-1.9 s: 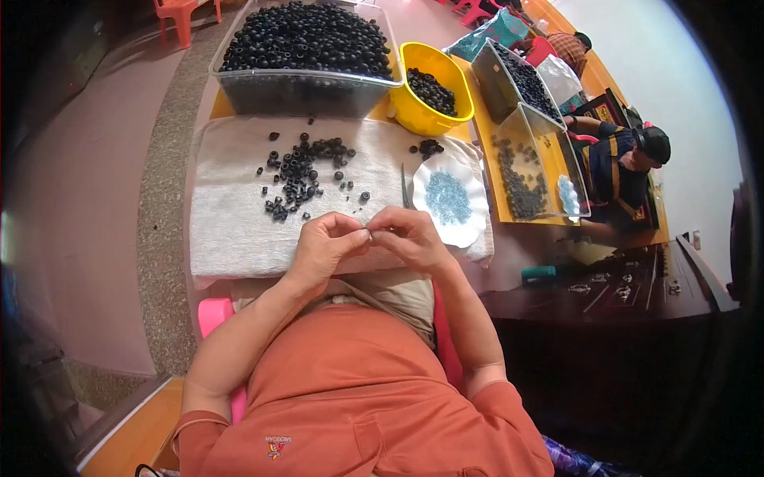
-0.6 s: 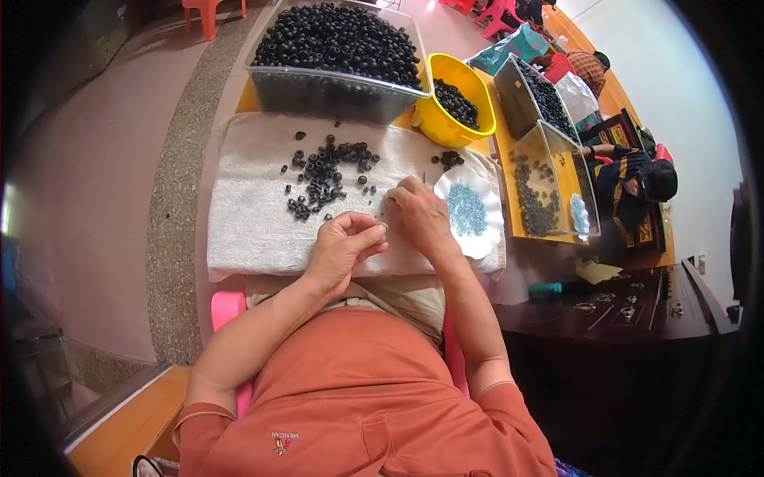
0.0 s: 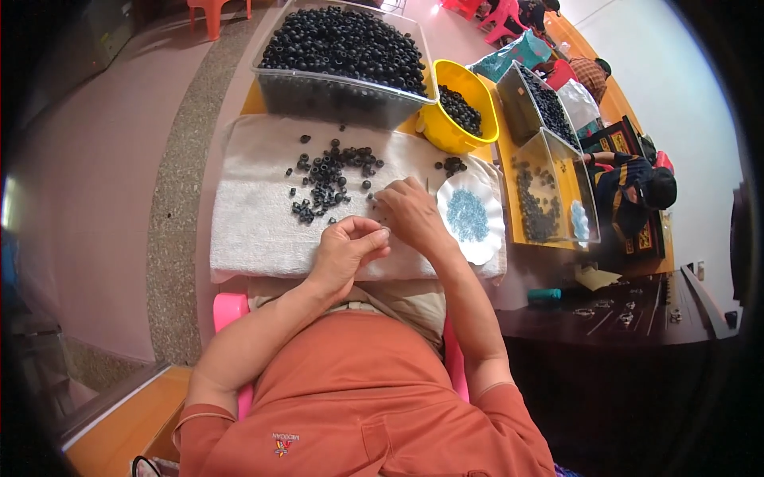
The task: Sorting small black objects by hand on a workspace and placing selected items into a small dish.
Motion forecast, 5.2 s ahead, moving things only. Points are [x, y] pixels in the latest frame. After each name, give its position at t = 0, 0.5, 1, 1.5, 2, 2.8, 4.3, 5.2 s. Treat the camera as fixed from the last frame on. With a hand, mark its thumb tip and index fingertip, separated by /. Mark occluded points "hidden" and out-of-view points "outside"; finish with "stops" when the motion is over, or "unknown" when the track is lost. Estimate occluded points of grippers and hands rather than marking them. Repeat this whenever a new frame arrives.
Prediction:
small black plastic cap: [376, 197] [395, 217] [396, 232] stops
right hand: [385, 206]/[383, 200] [395, 221]/[394, 215] [396, 237]/[393, 228] [398, 234]/[388, 221] [396, 230]/[388, 225] [393, 241]/[396, 236] stops

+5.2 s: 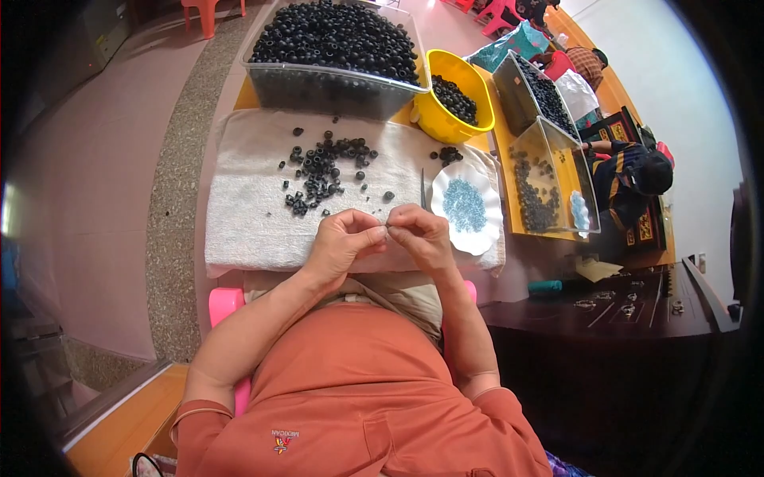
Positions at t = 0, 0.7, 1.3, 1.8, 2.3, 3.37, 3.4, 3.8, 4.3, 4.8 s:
small black plastic cap: [387, 225] [387, 224] [385, 228] [383, 225] [382, 221] [384, 227] [384, 227] [419, 186] hidden hidden
right hand: [392, 231]/[392, 227] [390, 230]/[388, 225] [376, 240]/[382, 220] [374, 237]/[383, 216] [380, 229]/[387, 213] [378, 231]/[384, 217] [378, 231]/[384, 217] [415, 194]/[424, 179] [471, 121]/[480, 109] [383, 185]/[383, 175]

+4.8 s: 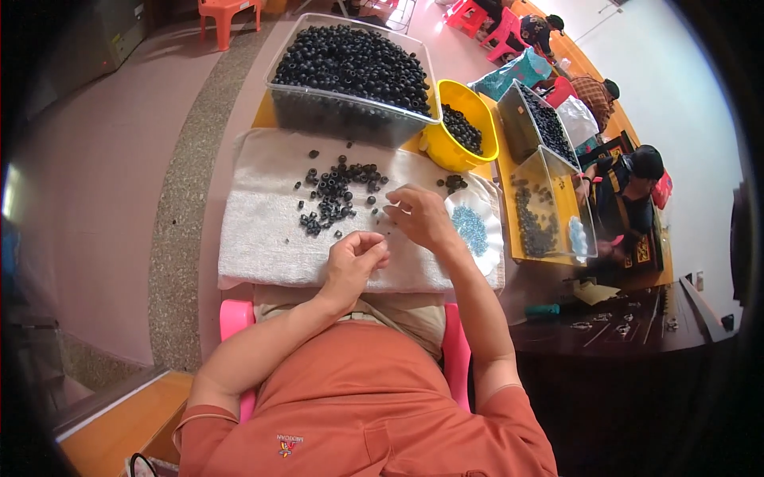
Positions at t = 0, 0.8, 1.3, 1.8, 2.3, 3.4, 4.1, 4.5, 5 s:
small black plastic cap: hidden [370, 187] [388, 210] [387, 240] [388, 239] hidden [381, 210] stops
small black plastic cap: [371, 200] [371, 200] [371, 200] [371, 200] [371, 200] [369, 199] [382, 241] [381, 240] [388, 249]
right hand: [392, 209]/[392, 199] [379, 197]/[376, 181] [394, 212]/[392, 202] [390, 246]/[390, 235] [393, 245]/[390, 239] [374, 205]/[376, 194] [383, 246]/[383, 233] [380, 250]/[382, 236] [383, 255]/[387, 240]

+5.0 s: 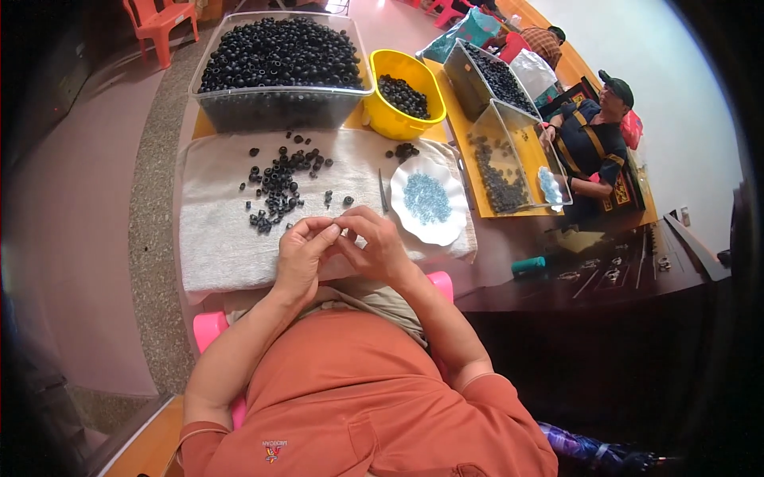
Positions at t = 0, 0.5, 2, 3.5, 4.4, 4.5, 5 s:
pinch of tiny light-blue pieces: hidden hidden [414, 203] [414, 204] [413, 222] [412, 220] [416, 213]
left hand: [332, 228]/[333, 223] [338, 233]/[337, 231] [343, 237]/[342, 234] stops
right hand: [339, 238]/[338, 223] [344, 242]/[345, 227] [417, 204]/[413, 199] [417, 205]/[417, 200] [414, 225]/[416, 220] [414, 224]/[416, 219] [420, 217]/[418, 213]

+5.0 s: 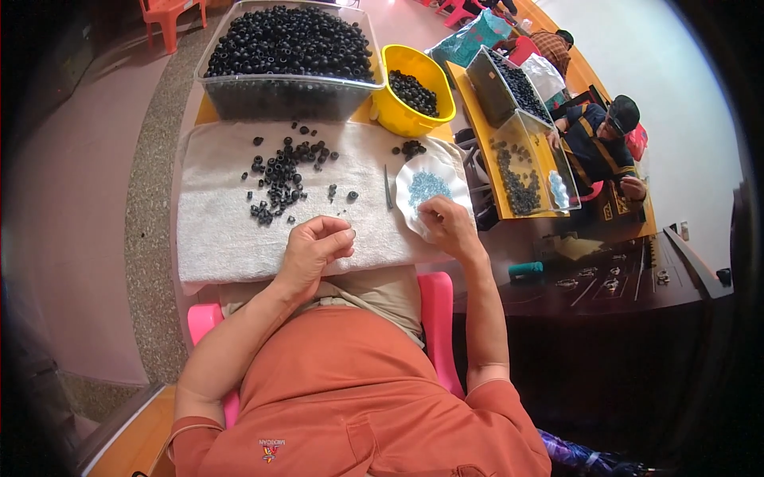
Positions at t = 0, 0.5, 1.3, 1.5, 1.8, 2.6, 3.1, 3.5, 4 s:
left hand: [349, 233]/[347, 229] [350, 233]/[350, 229] [424, 215]/[427, 220] [424, 214]/[426, 219] [424, 213]/[427, 220] [426, 213]/[426, 217] [431, 213]/[428, 214] [427, 213]/[424, 212] [425, 212]/[423, 210]

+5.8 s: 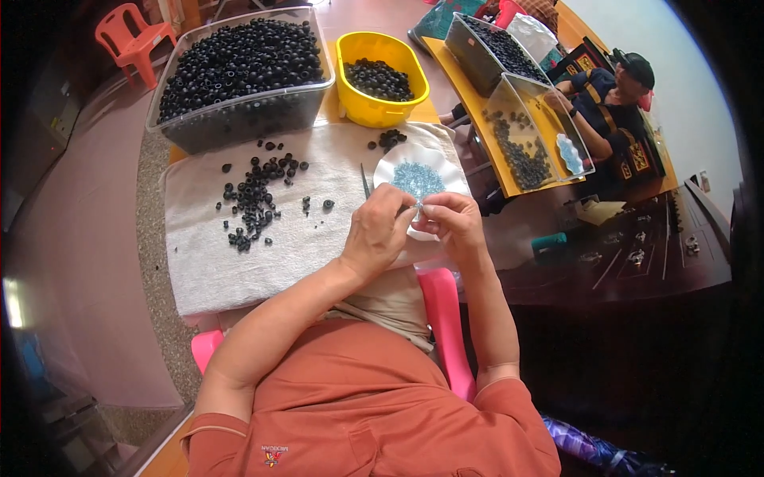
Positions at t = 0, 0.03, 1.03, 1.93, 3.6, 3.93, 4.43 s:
pinch of tiny light-blue pieces: [419, 206] [419, 206] [419, 214] [421, 211] [378, 226] [367, 244] [343, 262]
left hand: [411, 210]/[409, 202] [411, 210]/[409, 203] [410, 217]/[409, 210] [414, 213]/[410, 209] [374, 229]/[377, 225] [364, 248]/[362, 240] [336, 253]/[333, 248]
right hand: [429, 206]/[424, 202] [430, 206]/[425, 202] [424, 217]/[422, 213] [426, 215]/[424, 208] [389, 226]/[388, 223] [373, 252]/[373, 245] [349, 254]/[343, 244]

